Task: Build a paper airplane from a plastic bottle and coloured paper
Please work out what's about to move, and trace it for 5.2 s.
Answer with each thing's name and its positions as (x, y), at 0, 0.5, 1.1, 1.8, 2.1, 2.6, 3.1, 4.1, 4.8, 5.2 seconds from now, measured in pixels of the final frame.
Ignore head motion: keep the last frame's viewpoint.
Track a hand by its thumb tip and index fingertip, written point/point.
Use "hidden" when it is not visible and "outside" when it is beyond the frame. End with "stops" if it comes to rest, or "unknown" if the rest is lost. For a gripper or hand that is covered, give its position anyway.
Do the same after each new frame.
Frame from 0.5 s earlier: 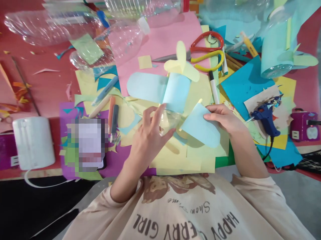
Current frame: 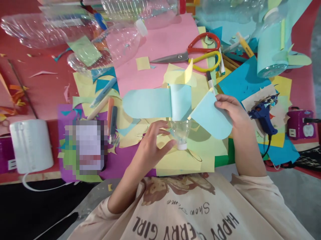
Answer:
light blue paper wing: (212, 116) (207, 116) (210, 117) (204, 111) (204, 111) (204, 111) (203, 111) hidden (169, 110) (211, 107)
plastic bottle airplane body with yellow tail: (181, 107) (180, 103) (176, 112) (175, 116) stops
left hand: (174, 139)/(171, 126) (163, 109)/(162, 115) (159, 114)/(160, 120) (159, 121)/(161, 125) (159, 122)/(161, 128) (158, 122)/(160, 130) (158, 122)/(160, 130) (158, 121)/(161, 128) (158, 122)/(161, 133) (159, 122)/(158, 133)
right hand: (212, 104)/(213, 103) (210, 107)/(211, 105) (206, 107)/(205, 110) (194, 101)/(194, 105) stops

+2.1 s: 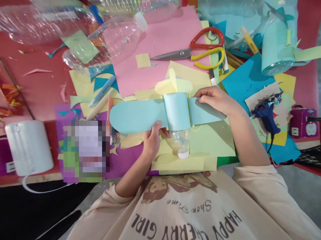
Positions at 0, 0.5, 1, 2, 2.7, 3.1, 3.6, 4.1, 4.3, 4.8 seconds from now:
light blue paper wing: (207, 111) (206, 110) (206, 110) hidden (172, 110) (214, 106) (215, 106) (217, 107) stops

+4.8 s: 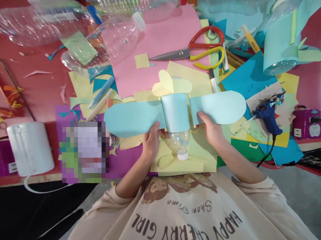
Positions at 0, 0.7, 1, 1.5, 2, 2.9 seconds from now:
right hand: (198, 112)/(198, 117) (193, 114)/(197, 122) (193, 115)/(196, 120) stops

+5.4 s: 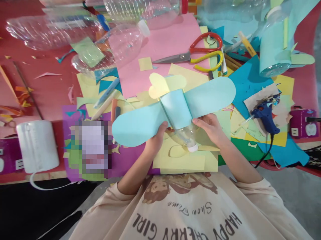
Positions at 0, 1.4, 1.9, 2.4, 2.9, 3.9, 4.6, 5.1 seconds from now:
light blue paper wing: (211, 97) (184, 43) (174, 39) (171, 32) stops
plastic bottle airplane body with yellow tail: (178, 112) (182, 78) (177, 74) (174, 68) stops
pale yellow paper sheet: (180, 153) (180, 153) (180, 153) (180, 153) (180, 153) (182, 140) (180, 123) (176, 120)
left hand: (165, 121)/(170, 129) (164, 102)/(167, 91) (165, 104)/(165, 91) (168, 106)/(164, 89) (168, 105)/(164, 90) (168, 104)/(165, 87) (161, 102)/(154, 108) (159, 99)/(150, 106)
right hand: (191, 120)/(191, 118) (189, 112)/(188, 115) (194, 103)/(188, 89) (187, 117)/(185, 106) (188, 116)/(188, 114) (207, 138)/(207, 142) (200, 100)/(199, 104) (214, 93)/(209, 89)

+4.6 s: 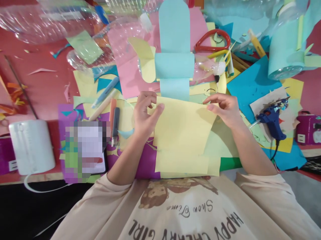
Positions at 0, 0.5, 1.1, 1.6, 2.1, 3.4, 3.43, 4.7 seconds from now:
pale yellow paper sheet: (184, 128) (179, 124) (183, 122) (183, 126) (185, 129) (184, 136) stops
left hand: (163, 104)/(156, 110) (161, 101)/(151, 108) (162, 106)/(160, 99) (167, 109)/(164, 104) (165, 111)/(167, 112) (183, 140)/(186, 129) (183, 140)/(186, 131) (184, 143)/(184, 123)
right hand: (206, 104)/(203, 107) (221, 96)/(215, 91) (205, 106)/(202, 93) (206, 106)/(199, 102) (204, 107)/(198, 107) (192, 127)/(183, 120) (192, 127)/(184, 120) (189, 137)/(185, 124)

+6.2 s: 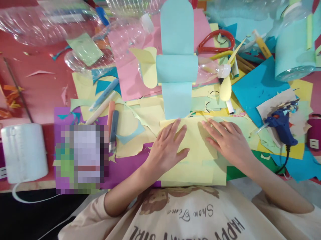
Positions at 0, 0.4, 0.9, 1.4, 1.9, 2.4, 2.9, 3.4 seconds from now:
left hand: (185, 146)/(185, 128) (185, 146)/(184, 128) (189, 147)/(185, 128) (186, 145)/(186, 126) (170, 143)/(171, 125) (169, 141)/(173, 126) (166, 133)/(171, 126) (175, 124)/(178, 123)
right hand: (207, 136)/(203, 123) (202, 136)/(201, 122) (209, 131)/(214, 117) (198, 140)/(198, 119) (205, 138)/(204, 121) (204, 137)/(215, 115) (210, 139)/(206, 134) (207, 141)/(200, 130)

